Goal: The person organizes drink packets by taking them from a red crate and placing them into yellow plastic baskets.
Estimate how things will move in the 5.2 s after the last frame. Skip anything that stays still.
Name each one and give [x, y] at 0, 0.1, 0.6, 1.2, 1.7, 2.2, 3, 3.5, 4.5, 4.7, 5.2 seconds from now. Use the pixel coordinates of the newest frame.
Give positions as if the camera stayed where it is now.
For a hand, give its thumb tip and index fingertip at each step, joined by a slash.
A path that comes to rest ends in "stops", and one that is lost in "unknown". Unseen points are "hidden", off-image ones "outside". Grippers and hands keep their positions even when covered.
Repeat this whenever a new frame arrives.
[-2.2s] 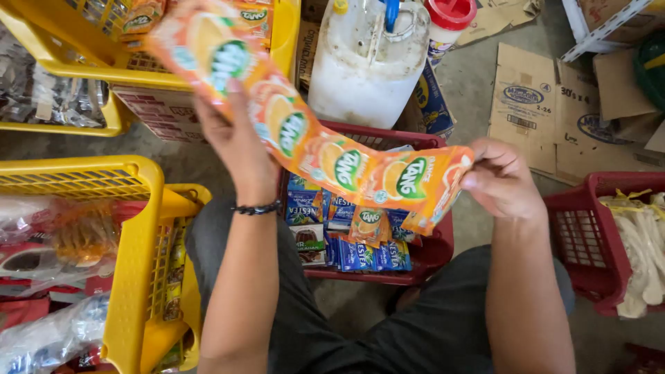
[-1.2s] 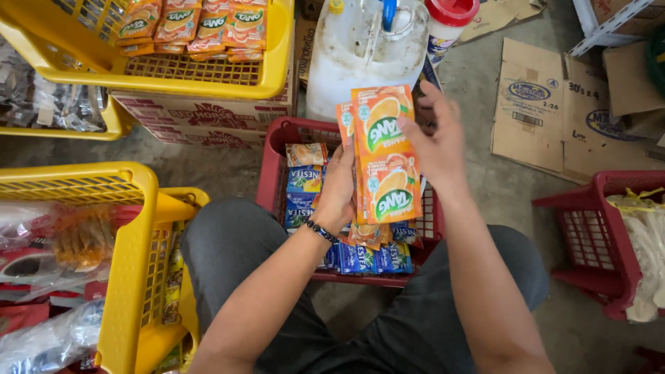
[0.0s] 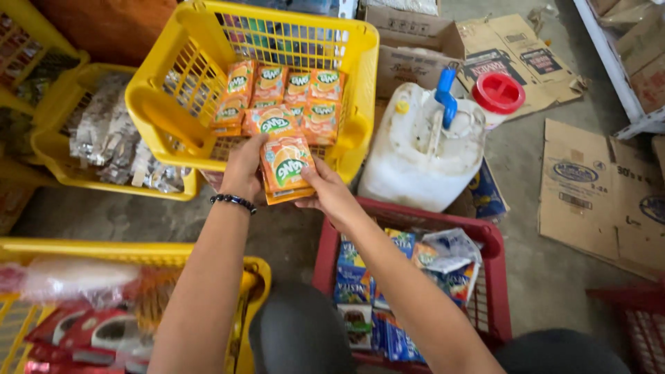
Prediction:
orange Tang sachet strip: [281, 154] [280, 147] [303, 126] [312, 130] [302, 126] stops
left hand: [264, 133]/[272, 135] [265, 132]/[270, 134] [289, 114]/[285, 111] [303, 148]/[296, 136] [258, 138]/[249, 133] [278, 146]/[274, 146] [274, 224]/[272, 208] [265, 218]/[267, 204] [249, 219]/[249, 212] [254, 219]/[256, 210] [255, 220]/[259, 207]
right hand: [305, 167]/[298, 155] [302, 166]/[297, 153] [314, 155]/[315, 143] [320, 165]/[317, 145] [308, 175]/[301, 147] [308, 176]/[305, 146] [325, 218]/[318, 209] [321, 220]/[319, 210] [317, 223]/[313, 202] [315, 225]/[310, 206] [311, 227]/[305, 208]

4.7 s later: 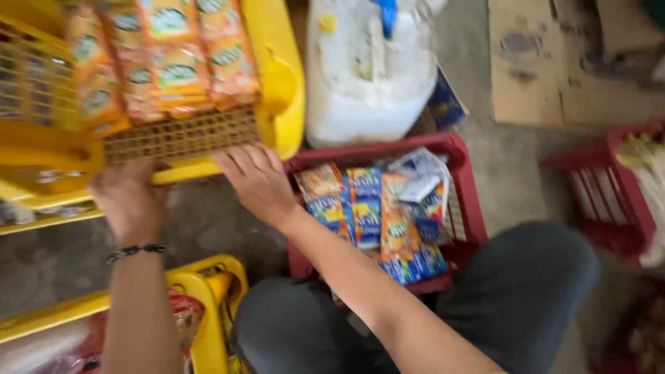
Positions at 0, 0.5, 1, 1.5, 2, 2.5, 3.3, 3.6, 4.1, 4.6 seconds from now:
folded orange Tang sachet stack: [93, 73] [93, 73] [93, 73] [93, 73] [93, 73] [105, 79] [71, 68] [26, 13] [211, 30] [214, 34]
left hand: [162, 183]/[159, 173] [161, 185]/[157, 169] [162, 186]/[158, 172] [165, 185]/[155, 171] [160, 175]/[120, 135] [96, 124]/[100, 110] [60, 76]/[61, 75] [17, 33]/[6, 26] [221, 67]/[198, 62] [227, 79]/[209, 67]
right hand: [231, 172]/[215, 152] [228, 175]/[210, 156] [225, 177]/[206, 158] [212, 186]/[206, 156] [148, 187]/[151, 172] [148, 140]/[123, 101] [132, 116]/[128, 95] [137, 113]/[132, 99] [246, 78]/[247, 65] [245, 97]/[241, 73]

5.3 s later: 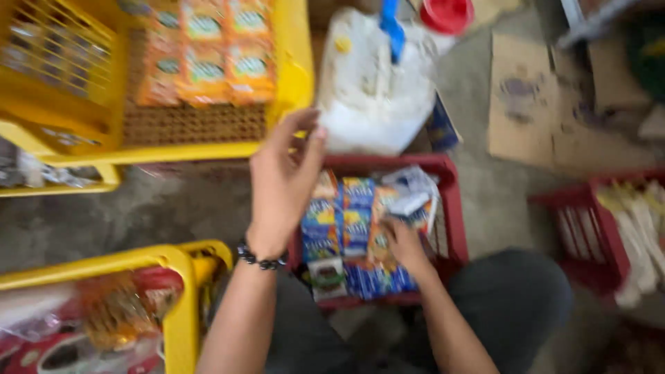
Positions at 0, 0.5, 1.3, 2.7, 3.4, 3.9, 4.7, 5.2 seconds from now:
orange Tang sachet strip: [382, 226] [383, 232] [386, 225] [525, 112] [531, 140] [419, 165] [383, 166] [391, 169]
left hand: [318, 131]/[307, 109] [362, 249]/[357, 248] [368, 215]/[361, 211] [282, 120]/[276, 87] [449, 130]/[435, 69] [361, 130]/[379, 106] [373, 166]/[359, 146] [380, 169]/[369, 148]
right hand: [384, 229]/[381, 219] [389, 265]/[388, 262] [406, 232]/[404, 216] [541, 19]/[520, 34] outside [444, 127]/[443, 134] [402, 152]/[397, 154] [405, 164]/[407, 167]

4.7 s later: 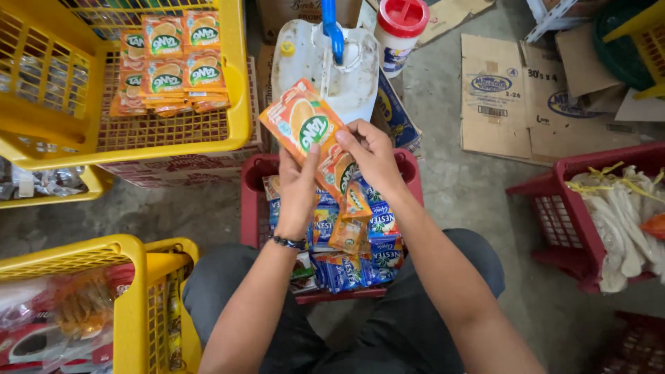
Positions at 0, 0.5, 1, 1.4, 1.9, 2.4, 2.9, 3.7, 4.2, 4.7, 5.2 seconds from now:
orange Tang sachet strip: [320, 145] [322, 145] [259, 138] [217, 150] [340, 141] [342, 139] [306, 136] [289, 135] [263, 154] [359, 154] [364, 153]
left hand: [314, 148]/[304, 133] [315, 147]/[307, 131] [222, 124]/[210, 107] [143, 129]/[122, 112] [328, 153]/[322, 132] [355, 167]/[336, 143] [317, 152]/[293, 132] [267, 124]/[262, 101] [206, 119]/[176, 101] [326, 150]/[315, 121] [335, 149]/[342, 133]
right hand: [341, 135]/[339, 138] [343, 144]/[347, 148] [334, 203]/[324, 191] [351, 212]/[343, 203] [375, 130]/[381, 114] [362, 118]/[380, 93] [329, 139]/[338, 121] [309, 191]/[306, 156] [356, 208]/[342, 192] [392, 123]/[409, 83] [379, 108]/[395, 90]

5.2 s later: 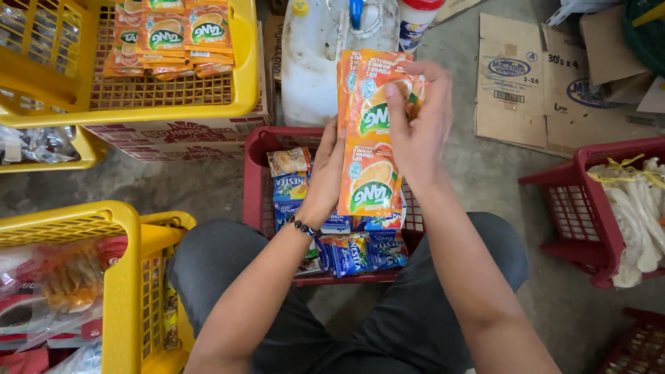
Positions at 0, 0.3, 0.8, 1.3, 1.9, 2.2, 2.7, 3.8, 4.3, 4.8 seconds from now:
orange Tang sachet strip: [374, 135] [377, 140] [341, 124] [325, 113] [166, 51] [136, 74] [123, 11] [162, 49] [165, 49] [116, 46]
left hand: [344, 130]/[351, 114] [355, 137]/[361, 120] [327, 120]/[325, 105] [303, 106]/[309, 96] [140, 44]/[155, 36] [114, 65]/[126, 60] [114, 17]/[118, 4] [179, 38]/[160, 5] [173, 41]/[159, 12] [192, 41]/[189, 47]
right hand: [394, 86]/[412, 67] [393, 86]/[408, 68] [360, 105]/[349, 89] [348, 117]/[346, 93] [196, 86]/[211, 60] [175, 103]/[181, 83] [150, 59]/[165, 29] [193, 103]/[175, 68] [187, 103]/[180, 67] [249, 169]/[240, 152]

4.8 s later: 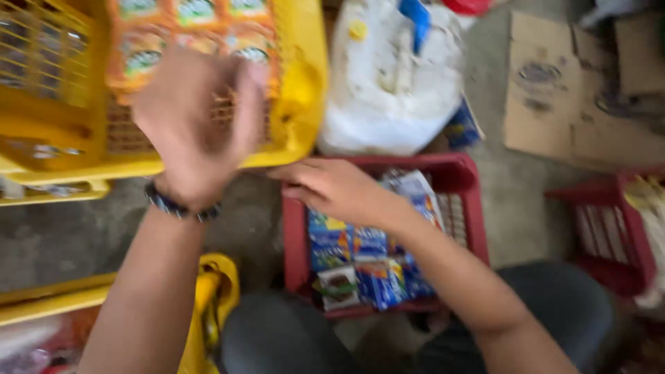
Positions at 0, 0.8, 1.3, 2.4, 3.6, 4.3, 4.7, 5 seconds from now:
blue Nestea apple sachet strip: [418, 203] [407, 211] [407, 203] [434, 240] [387, 203] [359, 180] [267, 192] [325, 213]
left hand: [247, 69]/[242, 76] [374, 253]/[367, 251] [395, 216]/[387, 218] [391, 235]/[411, 203] [365, 198]/[368, 171] [354, 184]/[342, 162] [204, 204]/[169, 181] [248, 181]/[209, 163]
right hand: [287, 197]/[276, 176] [426, 235]/[426, 231] [421, 216]/[431, 206] [462, 211]/[447, 195] [418, 198]/[411, 186] [409, 187]/[409, 155] [389, 239]/[377, 221] [437, 230]/[422, 188]

